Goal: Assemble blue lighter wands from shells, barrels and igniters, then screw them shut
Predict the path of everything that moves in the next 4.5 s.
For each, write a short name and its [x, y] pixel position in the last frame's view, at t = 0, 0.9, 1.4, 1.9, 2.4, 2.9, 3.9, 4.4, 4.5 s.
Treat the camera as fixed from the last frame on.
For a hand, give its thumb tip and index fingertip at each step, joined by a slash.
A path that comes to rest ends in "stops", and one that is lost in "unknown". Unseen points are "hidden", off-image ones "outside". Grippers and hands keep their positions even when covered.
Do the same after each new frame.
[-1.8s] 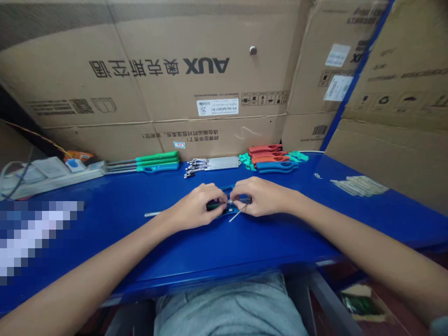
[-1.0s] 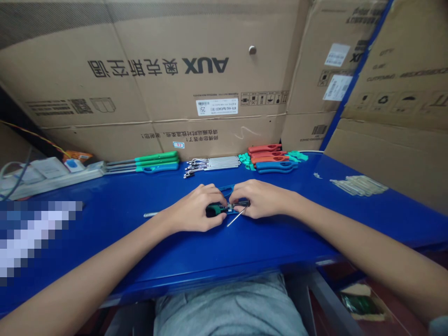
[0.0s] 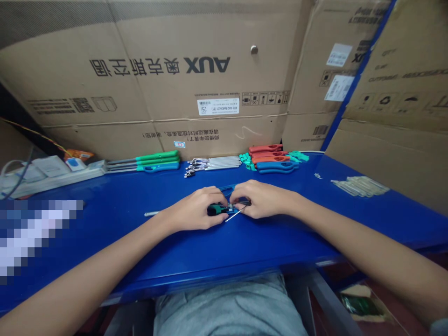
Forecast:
thin metal pick tool: [234, 214] [240, 205] [239, 196] [237, 189] [236, 197] stops
right hand: [241, 207]/[233, 210] [245, 203]/[236, 207] [243, 205]/[242, 207] [242, 205]/[246, 205] [242, 206]/[245, 205] [241, 204]/[245, 203] [241, 205]/[246, 204] stops

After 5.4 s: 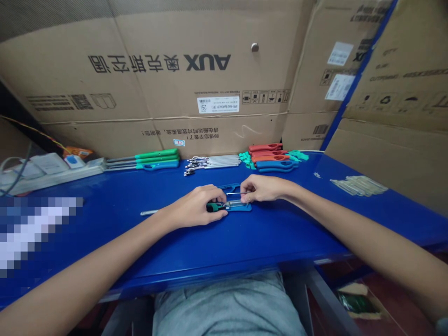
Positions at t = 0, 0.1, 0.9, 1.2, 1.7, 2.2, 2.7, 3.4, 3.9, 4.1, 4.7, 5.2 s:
left hand: [226, 212]/[225, 205] [225, 213]/[226, 205] [226, 212]/[229, 206] [226, 213]/[228, 206] [225, 212]/[229, 205] [226, 213]/[230, 206] [226, 213]/[230, 206] [226, 213]/[230, 207] [226, 213]/[225, 210] [227, 213]/[223, 214] [226, 212]/[224, 209] [226, 213]/[223, 204]

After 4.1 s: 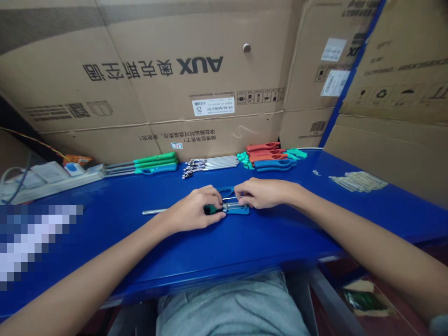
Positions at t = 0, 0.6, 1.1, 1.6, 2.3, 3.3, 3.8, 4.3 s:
blue lighter cover shell: [225, 190] [225, 190] [225, 190] [225, 190] [225, 190] [225, 190] [218, 192] [217, 184]
thin metal pick tool: [231, 198] [231, 198] [232, 198] [234, 193] [233, 196] [231, 197] [232, 182] [232, 177]
left hand: [225, 215]/[221, 216] [224, 214]/[222, 211] [223, 215]/[221, 206] [224, 215]/[220, 206] [226, 215]/[221, 206] [191, 210]/[190, 213] [194, 208]/[193, 210] [194, 208]/[193, 210]
right hand: [242, 203]/[246, 206] [242, 202]/[246, 205] [241, 203]/[247, 204] [241, 203]/[246, 201] [244, 204]/[245, 204] [242, 204]/[246, 204] [239, 192]/[237, 188] [239, 181]/[237, 184]

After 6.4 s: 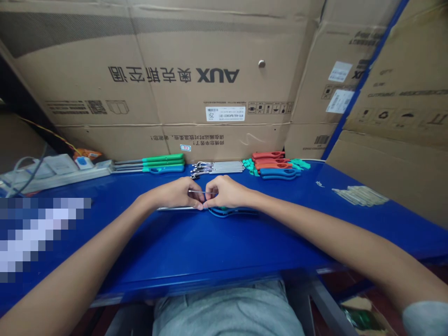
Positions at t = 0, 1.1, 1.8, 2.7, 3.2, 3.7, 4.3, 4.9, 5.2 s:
thin metal pick tool: [198, 191] [231, 195] [230, 199] stops
right hand: [203, 208]/[209, 203] [241, 216]/[238, 206] [240, 220]/[236, 209] stops

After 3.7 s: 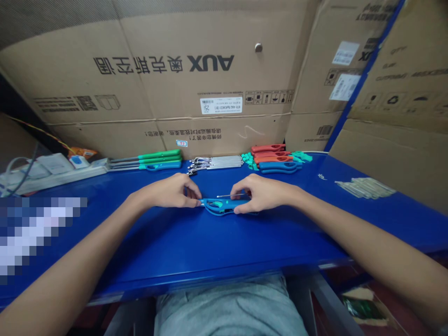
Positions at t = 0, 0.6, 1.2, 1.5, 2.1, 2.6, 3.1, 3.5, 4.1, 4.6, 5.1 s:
blue lighter cover shell: [227, 203] [226, 204] [226, 206] [226, 206] [226, 206] [226, 207] [226, 205] [227, 205] [232, 192] stops
thin metal pick tool: [227, 195] [226, 195] [226, 195] [226, 196] [226, 195] [226, 197] [226, 196] [227, 195] [236, 180] stops
left hand: [200, 205]/[201, 205] [199, 206]/[199, 206] [200, 207]/[199, 206] [198, 207]/[198, 207] [199, 206]/[199, 206] [198, 209]/[197, 206] [199, 206]/[197, 205] [200, 205]/[199, 204] [211, 201]/[205, 204] [215, 201]/[212, 200] [214, 200]/[214, 201]
right hand: [236, 213]/[233, 204] [236, 213]/[232, 203] [236, 214]/[232, 204] [235, 214]/[232, 204] [236, 214]/[233, 205] [236, 216]/[231, 205] [236, 215]/[232, 204] [236, 215]/[232, 203] [246, 198]/[243, 191] [249, 200]/[245, 193] [249, 200]/[245, 193]

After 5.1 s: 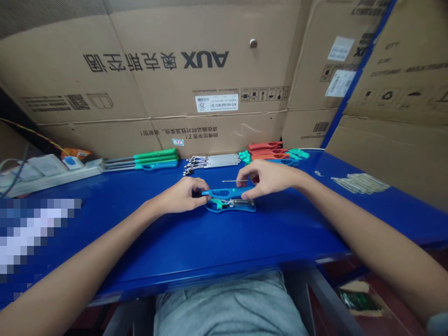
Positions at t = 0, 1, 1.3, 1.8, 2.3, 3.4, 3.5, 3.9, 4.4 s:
blue lighter cover shell: [230, 192] [238, 191] [237, 193] [236, 194] [236, 194] [230, 194] [229, 196] [227, 201] [226, 202]
thin metal pick tool: [233, 181] [236, 182] [235, 185] [235, 186] [235, 187] [229, 184] [228, 188] [226, 192] [225, 193]
left hand: [211, 199]/[211, 200] [216, 199]/[216, 202] [216, 198]/[215, 201] [217, 197]/[215, 201] [213, 198]/[214, 202] [199, 191]/[200, 188] [199, 196]/[201, 192] [200, 201]/[201, 201] [199, 203]/[201, 203]
right hand: [245, 198]/[242, 191] [248, 201]/[246, 191] [244, 204]/[243, 194] [244, 204]/[243, 196] [244, 204]/[244, 197] [241, 206]/[236, 192] [240, 208]/[234, 196] [238, 211]/[232, 200] [236, 212]/[231, 201]

